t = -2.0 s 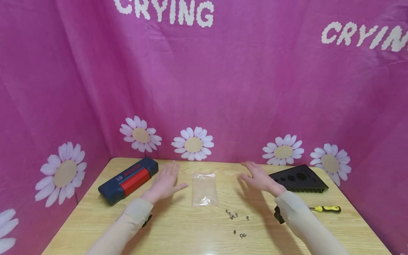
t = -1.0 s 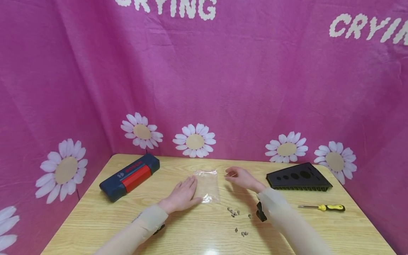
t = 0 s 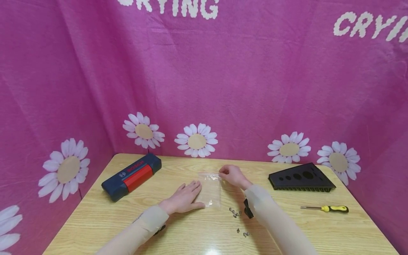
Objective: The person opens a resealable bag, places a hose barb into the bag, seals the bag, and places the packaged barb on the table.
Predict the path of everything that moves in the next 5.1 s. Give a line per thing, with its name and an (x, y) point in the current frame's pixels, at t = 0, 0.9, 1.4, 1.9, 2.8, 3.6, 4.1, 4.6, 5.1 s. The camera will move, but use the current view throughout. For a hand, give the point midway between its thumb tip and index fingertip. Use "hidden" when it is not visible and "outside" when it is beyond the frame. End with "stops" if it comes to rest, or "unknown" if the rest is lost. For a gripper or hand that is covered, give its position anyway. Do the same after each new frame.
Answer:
clear resealable plastic bag: (209, 190) (209, 193) (208, 194) (207, 196) (208, 198) (205, 203) stops
right hand: (221, 172) (221, 179) (221, 184) (221, 187) (221, 189) (215, 191) stops

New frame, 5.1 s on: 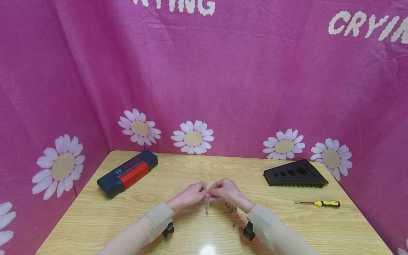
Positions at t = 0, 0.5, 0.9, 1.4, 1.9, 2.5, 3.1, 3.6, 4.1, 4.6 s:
left hand: (209, 190) (209, 190) (207, 190) (204, 189) (201, 187) (205, 187) (209, 185) (210, 190) stops
right hand: (211, 189) (212, 189) (215, 188) stops

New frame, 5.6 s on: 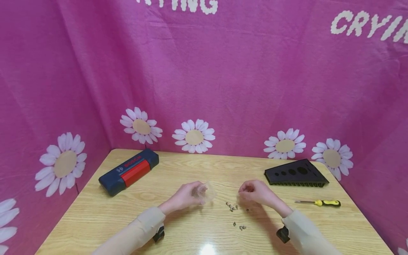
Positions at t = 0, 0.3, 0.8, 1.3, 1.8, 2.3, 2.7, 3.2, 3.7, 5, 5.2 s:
small metal hose barb: (247, 210) (247, 210) (247, 209) (247, 210) (248, 209) (240, 192) (223, 186) (207, 187) hidden hidden hidden
right hand: (240, 191) (247, 202) (247, 207) (248, 207) (249, 204) (242, 190) (226, 184) (212, 183) (216, 181) (238, 203) (238, 204)

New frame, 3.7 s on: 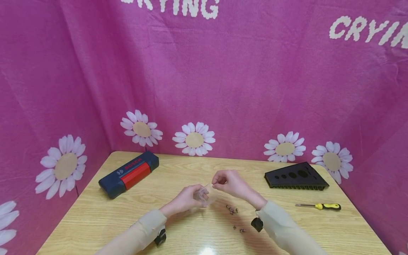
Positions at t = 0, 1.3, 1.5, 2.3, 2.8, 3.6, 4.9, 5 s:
small metal hose barb: (237, 210) (237, 210) (237, 210) (226, 191) (210, 190) hidden hidden hidden
right hand: (216, 184) (238, 206) (239, 207) (228, 188) (213, 187) (229, 191) (235, 208) (235, 208)

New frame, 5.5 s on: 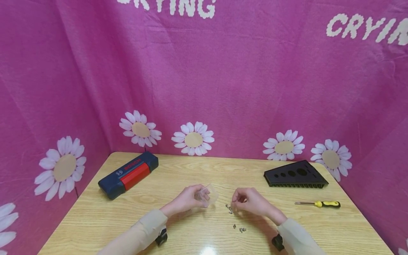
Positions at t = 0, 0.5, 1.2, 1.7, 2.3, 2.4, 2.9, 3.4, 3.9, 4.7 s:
small metal hose barb: (232, 204) (222, 188) hidden hidden hidden hidden hidden hidden hidden hidden
small metal hose barb: (229, 208) (229, 208) (229, 208) (229, 208) (229, 208) (230, 208) (230, 207) (228, 197) (214, 189) hidden
right hand: (235, 200) (224, 186) (216, 185) (230, 192) (232, 204) (231, 204) (232, 203) (231, 193) (217, 186) (226, 186)

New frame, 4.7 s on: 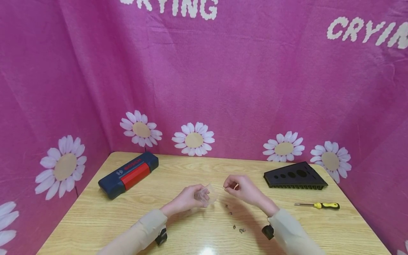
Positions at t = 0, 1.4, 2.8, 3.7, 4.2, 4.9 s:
small metal hose barb: (230, 213) (230, 213) (230, 213) (230, 213) (230, 212) (221, 190)
right hand: (226, 187) (228, 196) (224, 190) (232, 209) (231, 207) (223, 188)

